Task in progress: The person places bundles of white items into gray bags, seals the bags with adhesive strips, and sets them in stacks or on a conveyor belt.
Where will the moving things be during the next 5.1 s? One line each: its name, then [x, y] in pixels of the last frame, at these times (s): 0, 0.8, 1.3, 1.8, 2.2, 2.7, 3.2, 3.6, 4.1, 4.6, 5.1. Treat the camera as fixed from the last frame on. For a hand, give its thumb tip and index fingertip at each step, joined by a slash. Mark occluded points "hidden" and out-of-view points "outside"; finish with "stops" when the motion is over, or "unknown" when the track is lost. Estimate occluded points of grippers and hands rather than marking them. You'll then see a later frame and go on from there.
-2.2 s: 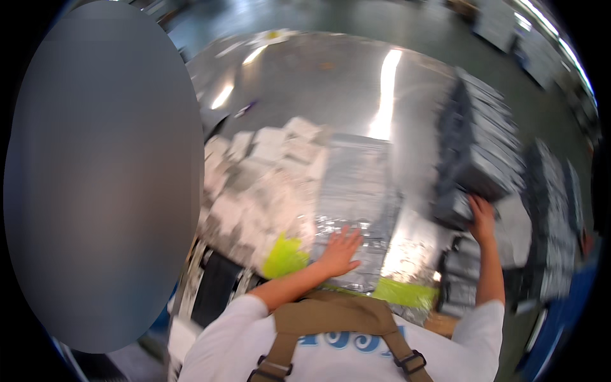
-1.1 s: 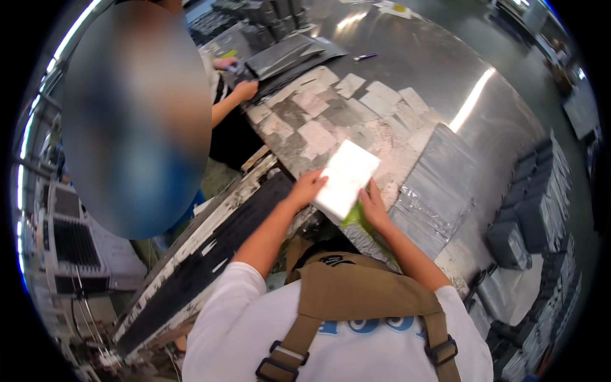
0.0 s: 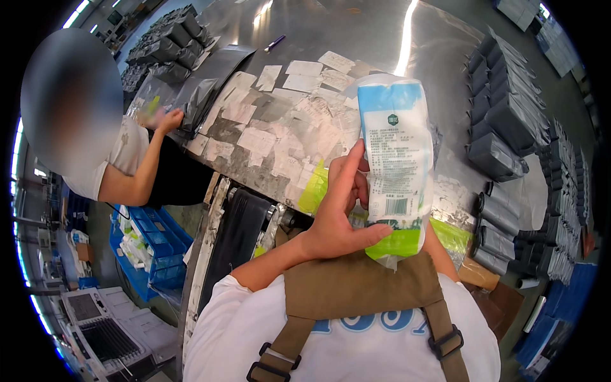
pack of white tissue rolls: [394, 167] [395, 162] [396, 185] [436, 212] [416, 195] [291, 272] [244, 368] outside outside outside outside
left hand: [386, 228]/[355, 141] [372, 192]/[351, 137] [373, 173]/[364, 156] [379, 191]/[385, 178] [395, 202]/[390, 176] [300, 299]/[268, 276] outside/[254, 381] outside outside outside outside
right hand: [419, 154]/[377, 143] [428, 178]/[423, 146] [411, 190]/[419, 176] [449, 219]/[455, 212] [432, 207]/[436, 194] [289, 238]/[278, 227] [233, 366]/[224, 353] outside outside outside outside

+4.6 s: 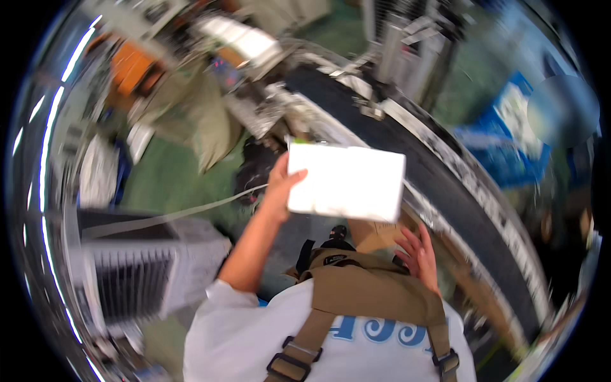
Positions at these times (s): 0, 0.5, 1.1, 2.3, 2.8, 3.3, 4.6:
pack of white tissue rolls: [346, 181] [464, 263] [481, 369] outside stops
left hand: [308, 171]/[301, 151] [440, 253]/[455, 218] [509, 365]/[497, 372] [523, 379]/[524, 377] [506, 378]/[511, 378] [504, 378]/[511, 378] unknown
right hand: [419, 250]/[418, 225] [490, 315]/[505, 283] outside outside unknown

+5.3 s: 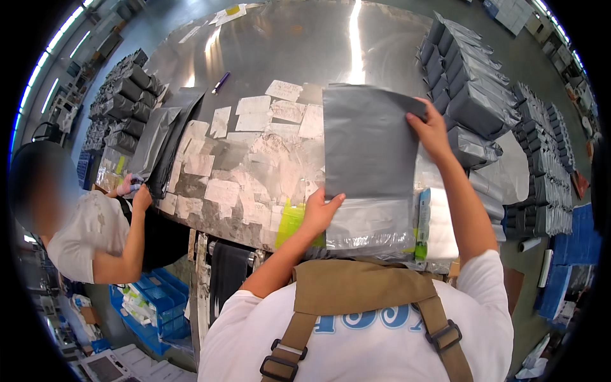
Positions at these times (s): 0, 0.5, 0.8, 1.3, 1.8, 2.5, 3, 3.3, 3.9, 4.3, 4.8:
pack of white tissue rolls: [438, 225] [440, 221] [431, 222] [433, 224] [371, 238] [370, 234] [364, 231] stops
gray mailer bag: [370, 158] [360, 177] [364, 172] [364, 172] [363, 163] [364, 158] [361, 150] [362, 162] [359, 156] [362, 156] [359, 178]
left hand: [344, 196]/[339, 184] [353, 212]/[354, 189] [379, 214]/[382, 192] [376, 213]/[381, 203] [338, 198]/[340, 196] [345, 192]/[344, 191] [341, 189]/[340, 186] [338, 206]/[338, 202] [327, 204]/[325, 199] [323, 202]/[323, 194] [316, 236]/[317, 233]
right hand: [409, 114]/[409, 102] [421, 214]/[427, 200] [452, 223]/[457, 212] [450, 237]/[460, 212] [386, 241]/[393, 223] [387, 232]/[388, 218] [394, 191]/[396, 187] [394, 208]/[395, 207] [382, 206]/[385, 196] [380, 208]/[384, 199] [385, 235]/[383, 235]

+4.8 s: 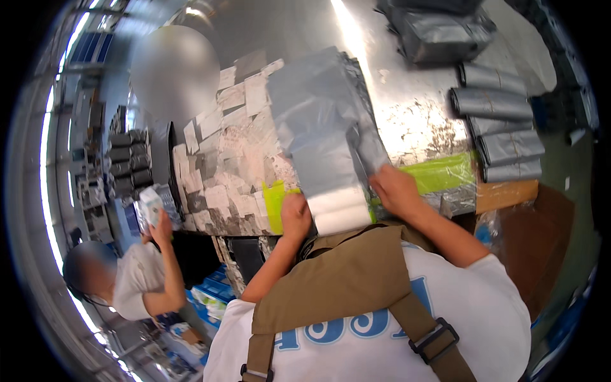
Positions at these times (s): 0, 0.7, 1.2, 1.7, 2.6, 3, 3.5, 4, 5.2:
gray mailer bag: [323, 129] [326, 120] [321, 123] [319, 127] [321, 122] [322, 114] [324, 111] [340, 88] [446, 11]
pack of white tissue rolls: hidden hidden hidden [227, 219] [227, 219] [227, 219] [227, 219] [227, 219] [250, 172]
left hand: [308, 205]/[307, 203] [323, 179]/[317, 176] [308, 177]/[313, 184] [304, 179]/[310, 187] [300, 185]/[310, 176] [287, 151]/[290, 164] [302, 143]/[293, 137] [305, 141]/[283, 101] [222, 192]/[230, 177]
right hand: [376, 184]/[375, 184] [352, 184]/[345, 171] [320, 200]/[317, 196] [322, 206]/[318, 203] [380, 170]/[372, 169] [370, 117]/[369, 130] [352, 118]/[355, 103] [342, 97]/[361, 66] [274, 195]/[252, 151]

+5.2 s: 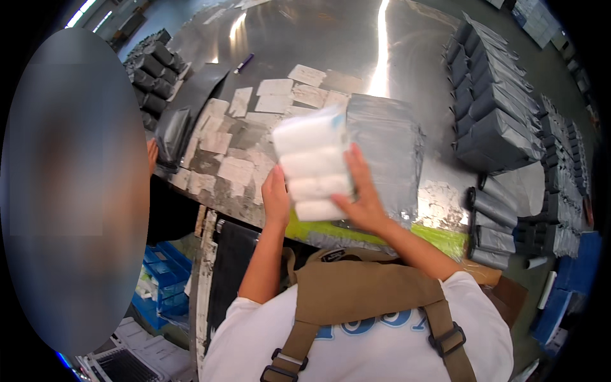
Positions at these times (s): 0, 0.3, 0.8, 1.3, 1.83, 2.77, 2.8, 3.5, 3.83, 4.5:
pack of white tissue rolls: [313, 166] [418, 195] [382, 229] [375, 220] [375, 220] [375, 220] [375, 220] hidden hidden hidden
gray mailer bag: [384, 158] [377, 157] [380, 152] [378, 145] [379, 145] [378, 143] [378, 143] [378, 199] [385, 167] [383, 157]
left hand: [280, 167]/[289, 159] [360, 196]/[364, 188] [355, 191]/[357, 188] [352, 177]/[352, 175] [356, 180]/[357, 178] [350, 189]/[349, 173] [350, 189]/[349, 173] [333, 250]/[335, 249] [348, 206]/[344, 201] [348, 199]/[345, 199]
right hand: [334, 197]/[349, 151] [432, 214]/[440, 196] [392, 250]/[408, 225] [402, 199]/[404, 186] [404, 191]/[404, 186] [403, 194]/[405, 186] [403, 194]/[404, 185] [393, 264]/[394, 262] [403, 227]/[406, 229] [359, 214]/[360, 205]

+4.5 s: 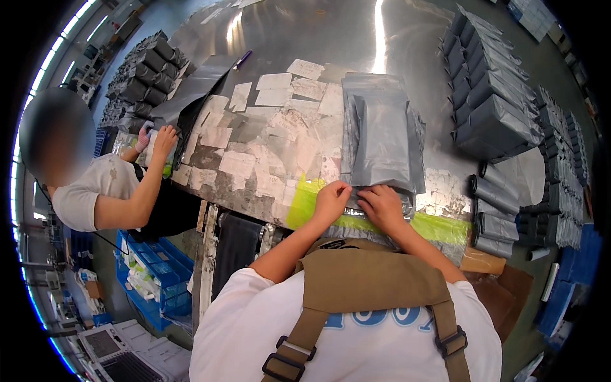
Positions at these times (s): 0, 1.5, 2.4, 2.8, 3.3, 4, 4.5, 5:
gray mailer bag: [384, 143] [384, 148] [385, 139] [384, 142] [384, 141] [514, 30] [506, 40] hidden
left hand: [350, 188]/[347, 190] [338, 191]/[341, 182] [352, 175]/[355, 171] [352, 151]/[348, 164] [350, 154]/[350, 147] [367, 156]/[368, 149] [353, 189]/[351, 189] [294, 188]/[291, 182]
right hand: [362, 204]/[362, 194] [460, 281]/[462, 277] [418, 180]/[413, 182] [411, 165]/[405, 177] [390, 151]/[407, 137] [531, 63]/[533, 27] [518, 39]/[511, 17] unknown

